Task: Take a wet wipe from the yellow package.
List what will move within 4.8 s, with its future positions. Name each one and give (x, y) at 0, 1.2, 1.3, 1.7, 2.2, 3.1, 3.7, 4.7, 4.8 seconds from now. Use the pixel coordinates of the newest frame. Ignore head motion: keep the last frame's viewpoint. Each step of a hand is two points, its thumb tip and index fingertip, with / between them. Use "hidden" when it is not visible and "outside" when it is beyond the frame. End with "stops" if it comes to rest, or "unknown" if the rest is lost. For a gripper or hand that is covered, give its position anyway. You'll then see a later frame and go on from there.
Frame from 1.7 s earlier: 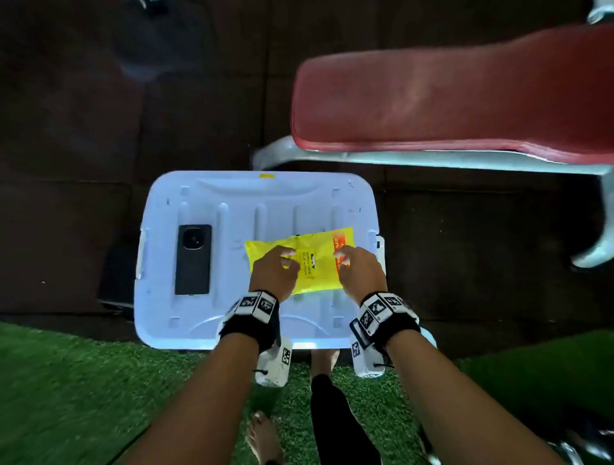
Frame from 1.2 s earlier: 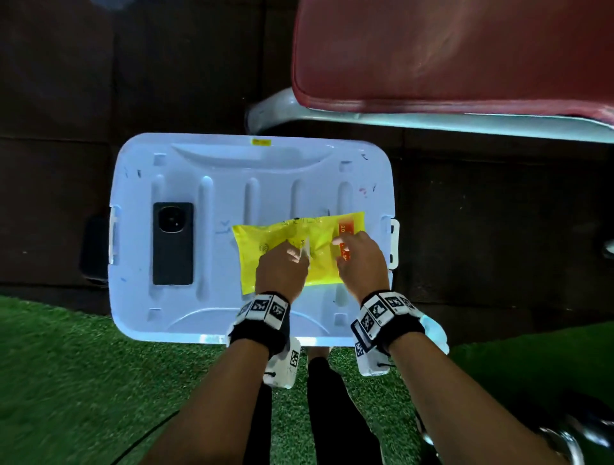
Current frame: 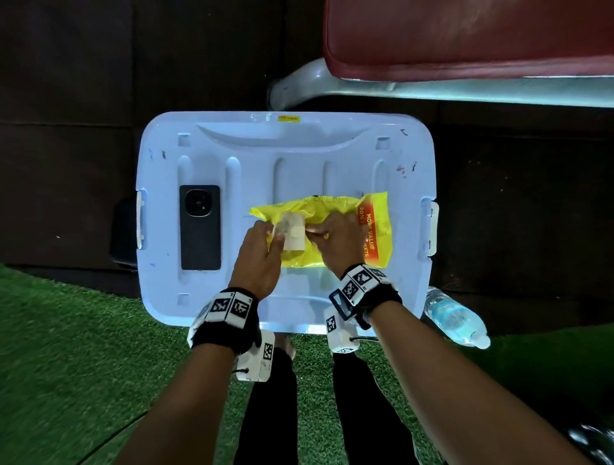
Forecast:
yellow wet wipe package: (321, 231) (320, 239) (322, 238) (318, 237) (319, 244) (313, 247) (312, 257) stops
white wet wipe: hidden hidden hidden hidden hidden (327, 245) (316, 253) (368, 254) (371, 260)
left hand: (278, 232)/(277, 236) (281, 225)/(260, 223) (285, 224)/(264, 219) (288, 234)/(281, 222) (287, 244)/(294, 233) (262, 235)/(256, 223) (301, 271)/(286, 246) (313, 268)/(305, 247) (325, 280)/(324, 253)
right hand: (306, 229)/(305, 227) (324, 241)/(320, 247) (327, 245)/(324, 246) (318, 244)/(308, 236) (317, 241)/(315, 240) (339, 247)/(339, 247) (315, 252)/(319, 251) (368, 264)/(376, 233) (377, 262)/(371, 241)

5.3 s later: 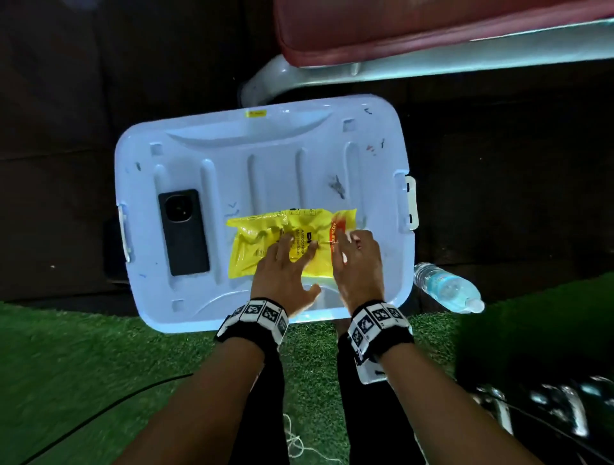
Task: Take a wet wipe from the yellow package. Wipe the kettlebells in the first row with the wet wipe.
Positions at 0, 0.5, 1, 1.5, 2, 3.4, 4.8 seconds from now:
yellow wet wipe package: (293, 244) (295, 266) outside hidden hidden hidden hidden
white wet wipe: (381, 252) (417, 267) outside outside (524, 457) (509, 442) (479, 431)
small black kettlebell with chrome handle: (487, 412) (487, 412) (487, 412) (487, 412) (490, 414) (485, 420) outside
left hand: (319, 284)/(315, 239) (334, 282)/(337, 256) outside outside (480, 413)/(499, 389) (478, 408)/(495, 399) (485, 422)/(479, 422)
right hand: (335, 251)/(338, 235) (411, 277)/(411, 268) outside outside (521, 456)/(533, 455) (505, 441)/(505, 444) (477, 440)/(485, 446)

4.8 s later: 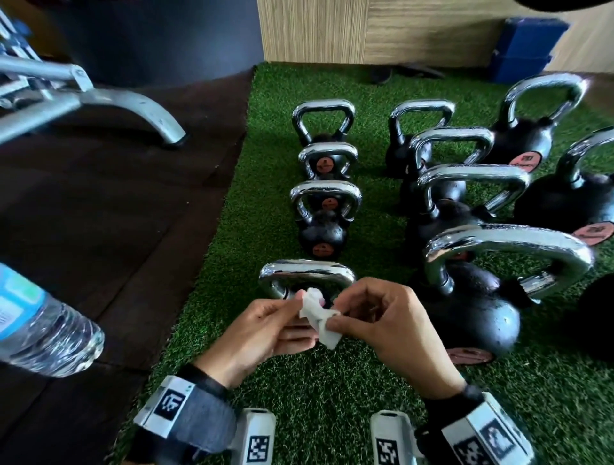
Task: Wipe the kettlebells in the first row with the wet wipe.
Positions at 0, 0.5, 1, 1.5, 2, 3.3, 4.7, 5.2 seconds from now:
white wet wipe: (319, 316) (303, 260) (293, 264) (257, 270) (268, 295) (305, 250) (289, 259) (330, 248)
left hand: (300, 300)/(320, 313) (296, 266)/(298, 244) (283, 269)/(295, 248) (249, 277)/(247, 258) (269, 301)/(262, 294) (300, 255)/(301, 242) (288, 275)/(289, 253) (295, 348)/(288, 246)
right hand: (327, 326)/(336, 310) (340, 300)/(361, 265) (321, 306)/(331, 298) (321, 305)/(331, 291) (321, 309)/(332, 296) (312, 300)/(322, 279) (297, 272)/(299, 244) (335, 247)/(336, 240)

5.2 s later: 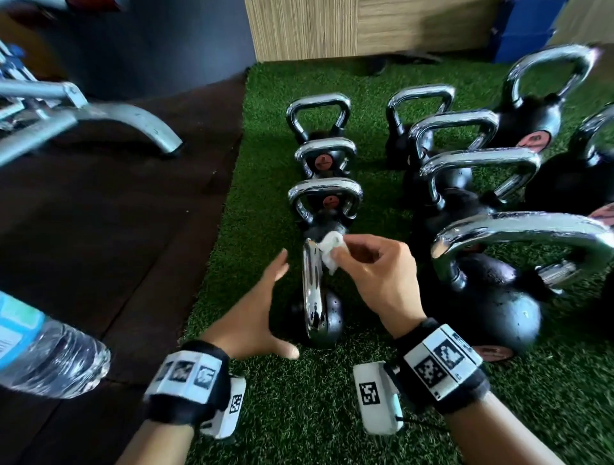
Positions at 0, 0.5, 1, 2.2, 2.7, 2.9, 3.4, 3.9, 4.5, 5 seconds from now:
white wet wipe: (331, 249) (321, 250) (321, 265) (324, 325) (322, 324) (299, 299) (296, 294) (303, 267) (320, 269) (336, 271)
left hand: (302, 357)/(288, 250) (339, 348)/(319, 268) (331, 346)/(322, 276) (329, 346)/(320, 293) (327, 353)/(322, 278) (327, 353)/(335, 278) (330, 354)/(330, 273) (327, 354)/(321, 277) (327, 355)/(323, 267) (307, 323)/(320, 260)
right hand: (336, 248)/(337, 241) (324, 247)/(322, 238) (326, 266)/(321, 252) (320, 317)/(311, 316) (314, 320)/(303, 318) (313, 306)/(300, 301) (311, 299)/(317, 275) (320, 265)/(326, 261) (323, 268)/(327, 264) (335, 268)/(325, 259)

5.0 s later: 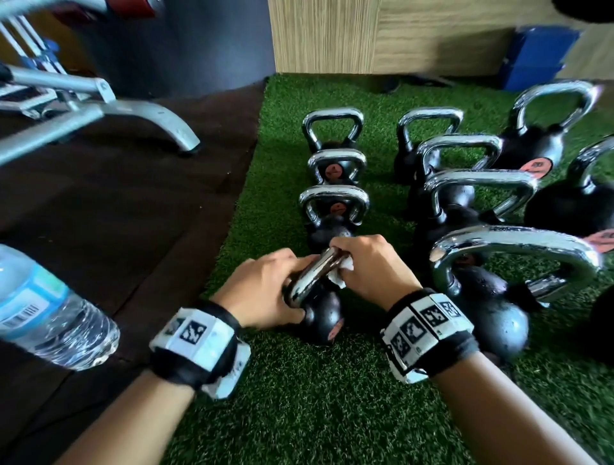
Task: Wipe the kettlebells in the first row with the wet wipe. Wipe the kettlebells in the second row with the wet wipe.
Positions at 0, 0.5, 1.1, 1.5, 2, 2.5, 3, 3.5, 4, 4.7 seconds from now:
white wet wipe: (341, 269) (354, 273) (364, 150) (344, 167) (325, 177) (355, 183) (370, 204) (374, 196) (320, 150) (320, 175)
left hand: (310, 314)/(327, 257) (296, 251)/(306, 228) (279, 206)/(289, 180) (290, 235)/(288, 210) (330, 231)/(326, 224) (330, 226)/(330, 216) (329, 224)/(331, 214) (300, 235)/(314, 220) (310, 143)/(320, 142) (323, 174)/(325, 176)
right hand: (340, 267)/(330, 258) (351, 273)/(356, 249) (363, 144)/(361, 127) (347, 158)/(340, 157) (335, 178)/(323, 181) (362, 187)/(348, 184) (371, 201)/(366, 200) (375, 190)/(373, 190) (325, 154)/(339, 139) (341, 226)/(352, 222)

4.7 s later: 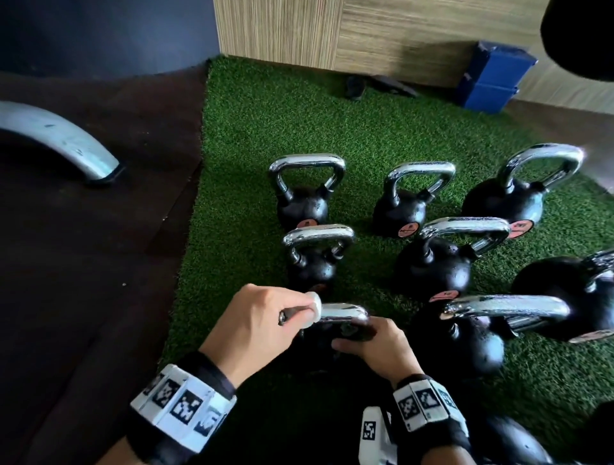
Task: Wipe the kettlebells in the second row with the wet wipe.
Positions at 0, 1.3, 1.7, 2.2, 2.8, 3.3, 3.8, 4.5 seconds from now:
white wet wipe: (313, 308) (285, 314) (313, 298) (316, 288) (322, 322) (316, 360) (308, 349) (324, 286)
small black kettlebell with chrome handle: (326, 339) (323, 329) (325, 329) (324, 326) (327, 329) (324, 329) (323, 328) (326, 334)
left hand: (318, 310)/(319, 308) (289, 310)/(290, 299) (315, 300)/(319, 293) (315, 288)/(316, 276) (323, 323)/(321, 316) (321, 365)/(320, 351) (309, 354)/(314, 340) (307, 300)/(313, 283)
right hand: (331, 345)/(342, 331) (346, 370)/(360, 362) (340, 336)/(337, 324) (319, 337)/(320, 319) (324, 340)/(320, 321) (319, 341)/(322, 320) (323, 334)/(325, 318) (327, 286)/(325, 269)

